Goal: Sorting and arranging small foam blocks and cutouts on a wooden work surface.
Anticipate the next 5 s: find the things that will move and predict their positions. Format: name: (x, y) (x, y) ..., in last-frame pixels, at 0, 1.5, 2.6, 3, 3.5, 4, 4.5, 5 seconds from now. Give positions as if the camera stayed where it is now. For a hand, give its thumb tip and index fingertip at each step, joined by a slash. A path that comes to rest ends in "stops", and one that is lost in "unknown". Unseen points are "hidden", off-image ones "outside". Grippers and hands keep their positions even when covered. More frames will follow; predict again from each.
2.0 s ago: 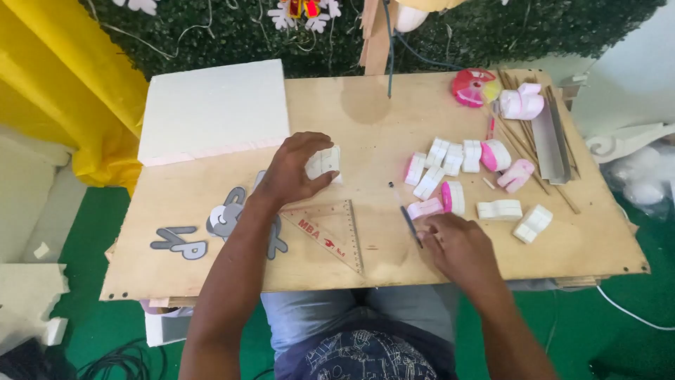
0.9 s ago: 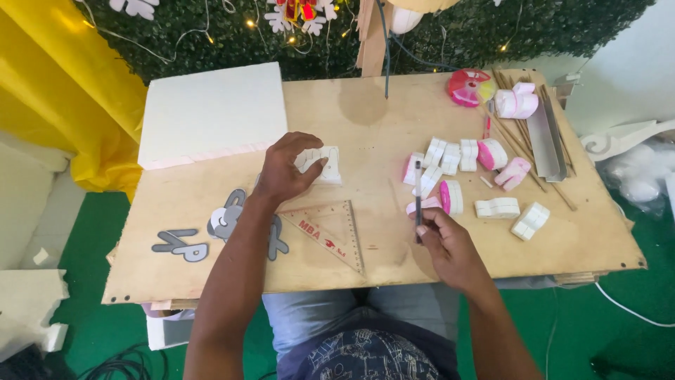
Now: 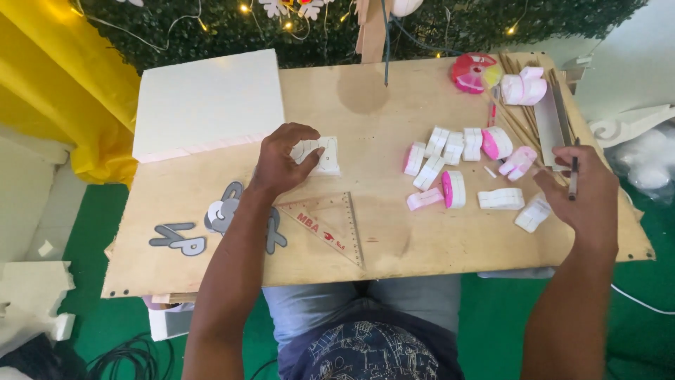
black and clear pen: (574, 172) (547, 171) (556, 117) (545, 87) (551, 86) (552, 89) (554, 81) (553, 76)
left hand: (321, 150)/(318, 138) (321, 153)/(319, 140) (320, 150)/(318, 139) (320, 151)/(317, 140) (321, 150)/(319, 139) (316, 183)/(309, 138) (316, 179)/(313, 131) (303, 134)/(324, 149)
right hand: (537, 174)/(557, 153) (517, 187)/(542, 155) (537, 118)/(554, 107) (519, 94)/(547, 83) (533, 88)/(556, 80) (532, 88)/(555, 86) (560, 79)/(557, 70) (556, 68)/(552, 71)

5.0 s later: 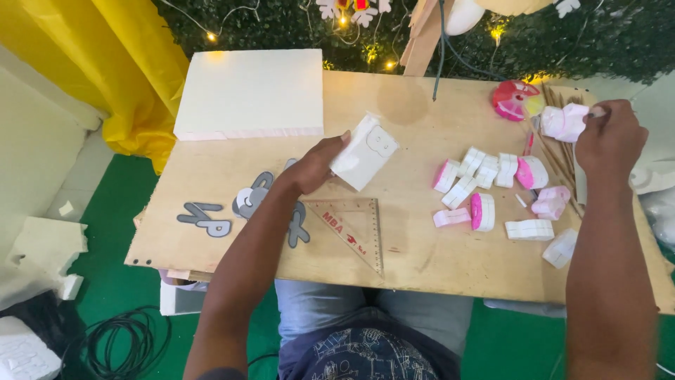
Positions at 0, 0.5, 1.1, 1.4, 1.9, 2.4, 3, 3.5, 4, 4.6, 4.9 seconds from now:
white foam block with traced letters: (364, 152) (356, 144) (354, 138) (353, 135) (358, 154) stops
black and clear pen: (597, 114) (606, 115) (606, 116) (578, 125) (482, 176) (422, 212) (432, 221) (434, 227) stops
left hand: (347, 135)/(363, 153) (338, 129)/(365, 131) (336, 123)/(362, 125) (334, 122)/(357, 127) (354, 175)/(353, 138) (349, 179)/(356, 141) (358, 180)/(364, 141) (365, 180)/(368, 143) (363, 180)/(365, 143) (364, 178)/(365, 142) (365, 173)/(365, 138)
right hand: (603, 107)/(597, 109) (594, 107)/(583, 130) (586, 114)/(573, 131) (563, 128)/(579, 116) (478, 189)/(497, 150) (420, 221)/(423, 184) (440, 239)/(448, 232) outside outside/(660, 277) outside/(668, 282) outside/(663, 277)

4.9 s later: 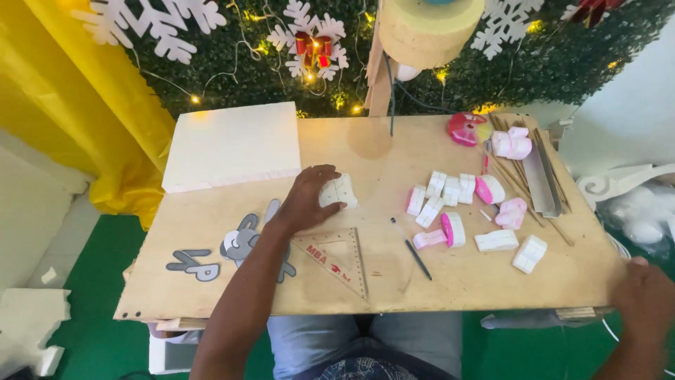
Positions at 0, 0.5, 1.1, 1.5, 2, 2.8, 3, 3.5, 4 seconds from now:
white foam block with traced letters: (336, 193) (335, 193) (334, 193) (335, 194) (342, 194) (360, 196) (362, 192) stops
black and clear pen: (412, 250) (412, 250) (445, 244) (464, 241) (486, 237) (481, 246) stops
left hand: (342, 206)/(339, 176) (334, 215)/(329, 176) (329, 212)/(328, 178) (329, 213)/(329, 178) (338, 214)/(335, 184) (352, 214)/(353, 184) (355, 211)/(355, 179) (355, 212)/(353, 176) (350, 206)/(353, 174)
right hand: (642, 257)/(629, 275) (483, 222)/(481, 203) (400, 233)/(404, 229) (400, 226)/(400, 229) (486, 211)/(487, 209) (439, 189)/(446, 183) (418, 184)/(418, 173) (403, 192)/(402, 181) (389, 212)/(392, 201)

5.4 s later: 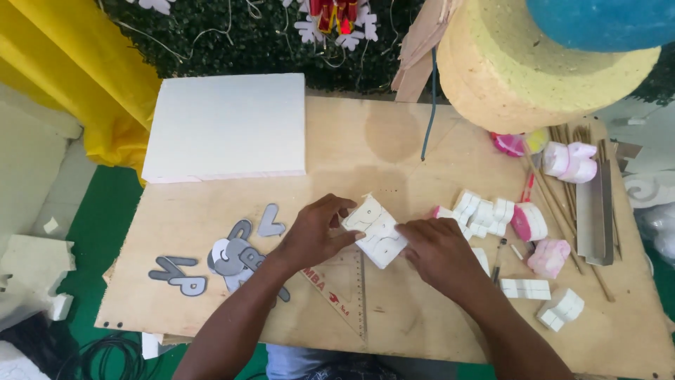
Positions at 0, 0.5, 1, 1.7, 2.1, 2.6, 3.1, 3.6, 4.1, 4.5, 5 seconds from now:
white foam block with traced letters: (376, 231) (384, 224) (397, 217) (406, 212) (408, 210) stops
left hand: (356, 234)/(354, 206) (360, 239)/(358, 207) (368, 240)/(374, 218) (374, 246)/(383, 214) (376, 248)/(384, 212) stops
right hand: (406, 250)/(397, 230) (396, 249)/(402, 221) (418, 242)/(415, 215) (425, 233)/(423, 209) (427, 231)/(424, 207) (428, 229)/(423, 206) (426, 227)/(423, 205) stops

